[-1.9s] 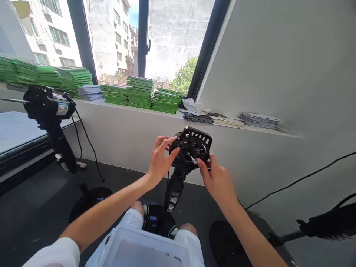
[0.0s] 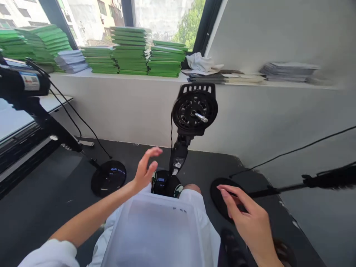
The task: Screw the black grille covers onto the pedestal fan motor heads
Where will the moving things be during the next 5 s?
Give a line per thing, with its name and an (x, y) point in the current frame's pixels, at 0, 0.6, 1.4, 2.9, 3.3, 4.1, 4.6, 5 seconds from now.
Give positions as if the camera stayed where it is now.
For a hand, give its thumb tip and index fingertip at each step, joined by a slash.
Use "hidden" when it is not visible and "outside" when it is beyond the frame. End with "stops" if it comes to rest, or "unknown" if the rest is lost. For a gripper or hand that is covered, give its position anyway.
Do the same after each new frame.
red-handled screwdriver: hidden hidden hidden hidden (232, 165) (232, 131) (232, 130) (227, 136)
small metal screw: hidden hidden hidden (179, 217) (220, 139) (210, 114) hidden hidden
left hand: (156, 166)/(159, 153) (168, 220)/(174, 212) unknown
right hand: (219, 191)/(216, 187) (193, 243)/(191, 228) (193, 242)/(192, 233) (185, 222)/(180, 218) (220, 143)/(219, 142) (213, 112)/(212, 119) (210, 112)/(217, 109) (210, 109)/(211, 103)

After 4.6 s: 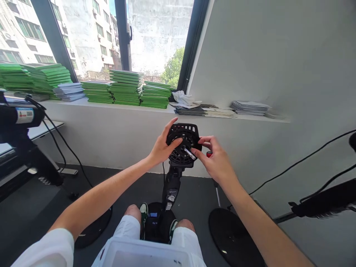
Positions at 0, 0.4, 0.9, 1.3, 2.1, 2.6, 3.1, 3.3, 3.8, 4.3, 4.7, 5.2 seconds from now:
red-handled screwdriver: (211, 163) (208, 168) (200, 170) (201, 172) (229, 164) (231, 149) (223, 147) (223, 147) (222, 155) (222, 158) (220, 156) (219, 151)
left hand: (182, 138)/(176, 118) (183, 137)/(177, 116) (181, 136)/(176, 114) (184, 149)/(190, 143) (188, 145)/(190, 144) (190, 144)/(191, 143) (191, 144)/(192, 143) (190, 144)/(191, 143) (188, 144)/(191, 141) (181, 150)/(173, 115) (180, 148)/(180, 119) (180, 149)/(180, 120)
right hand: (191, 147)/(197, 143) (191, 145)/(192, 137) (189, 142)/(192, 137) (188, 142)/(192, 138) (250, 134)/(226, 152) (311, 133)/(251, 155) (315, 131)/(246, 155) (294, 136)/(240, 157) (221, 157)/(232, 160) (214, 155)/(232, 161) (214, 154)/(224, 156) (214, 151)/(227, 149)

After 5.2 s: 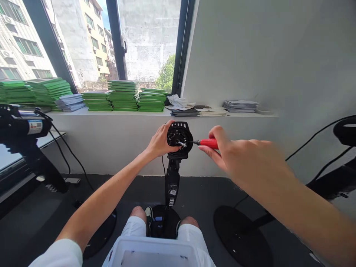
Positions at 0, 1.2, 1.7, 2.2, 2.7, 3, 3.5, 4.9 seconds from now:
red-handled screwdriver: (206, 143) (213, 144) (214, 144) (213, 144) (212, 143) (213, 143) (216, 142) (213, 145)
right hand: (201, 143)/(213, 141) (205, 144)/(217, 143) (206, 142)/(218, 142) (206, 142)/(217, 143) (206, 141)/(217, 142) (204, 142)/(215, 141) (207, 140)/(221, 141) (209, 147)/(221, 146)

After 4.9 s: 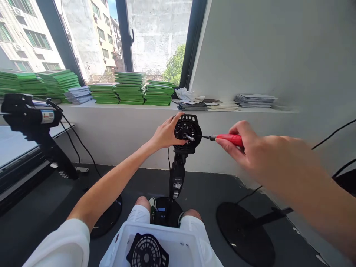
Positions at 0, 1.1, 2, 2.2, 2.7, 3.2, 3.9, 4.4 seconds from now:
red-handled screwdriver: (227, 139) (234, 240) outside outside (224, 260) outside (207, 262) (206, 131)
small metal screw: hidden (178, 243) (179, 253) (179, 258) (180, 266) (175, 257) (186, 242) (190, 129)
left hand: (183, 141)/(184, 113) (167, 257)/(176, 250) (174, 253)/(177, 256) (176, 259)/(178, 261) outside/(171, 263) (175, 259)/(173, 259) (172, 225)/(176, 233) (182, 120)/(183, 112)
right hand: (224, 141)/(235, 141) (231, 237)/(237, 238) outside outside (221, 266)/(221, 261) (182, 265)/(174, 259) (193, 241)/(188, 241) (193, 130)/(193, 131)

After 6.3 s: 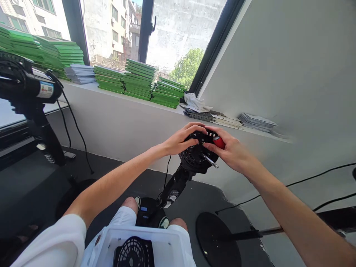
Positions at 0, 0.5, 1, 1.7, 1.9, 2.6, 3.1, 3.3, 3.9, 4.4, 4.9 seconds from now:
red-handled screwdriver: (219, 142) (221, 143) (219, 141) (217, 140) (219, 141) (219, 142) (218, 144) (218, 145) (218, 149) (223, 152) (234, 168)
left hand: (202, 141)/(207, 135) (207, 135)/(212, 139) (207, 134)/(212, 138) (207, 132)/(212, 130) (199, 139)/(206, 138) (197, 143)/(204, 142) (201, 140)/(206, 140) (203, 140)/(205, 141) (202, 142)/(205, 142) (203, 145)/(206, 146) (204, 146)/(205, 146)
right hand: (203, 141)/(201, 127) (205, 141)/(204, 127) (205, 140)/(205, 128) (202, 140)/(204, 130) (203, 141)/(204, 129) (201, 141)/(203, 128) (202, 138)/(204, 127) (201, 139)/(204, 127) (202, 141)/(207, 127) (210, 143)/(212, 132) (220, 157)/(216, 152)

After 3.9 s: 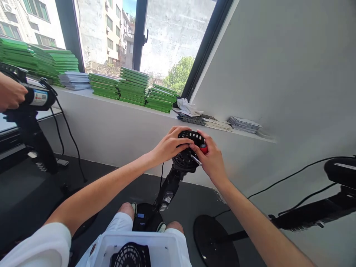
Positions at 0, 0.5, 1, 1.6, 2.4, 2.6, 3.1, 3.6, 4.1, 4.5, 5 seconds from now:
red-handled screwdriver: (205, 149) (209, 152) (218, 166) (222, 158) (206, 154) (204, 153) (204, 146) (206, 145) (208, 153) (212, 173) (241, 148)
small metal screw: hidden hidden (204, 152) (201, 148) (192, 146) hidden hidden hidden hidden hidden hidden
left hand: (190, 143)/(194, 143) (192, 146)/(195, 147) (192, 147)/(194, 147) (197, 142)/(196, 144) (192, 138)/(192, 123) (189, 137)/(193, 128) (190, 136)/(196, 131) (186, 148)/(193, 141) (192, 146)/(194, 136) (191, 145)/(193, 142) (191, 144)/(194, 144)
right hand: (190, 142)/(195, 130) (197, 144)/(199, 134) (206, 156)/(203, 152) (204, 149)/(202, 146) (197, 146)/(195, 146) (196, 144)/(193, 144) (194, 143)/(195, 144) (191, 142)/(195, 130) (190, 141)/(195, 132) (193, 140)/(196, 133) (282, 120)/(269, 149)

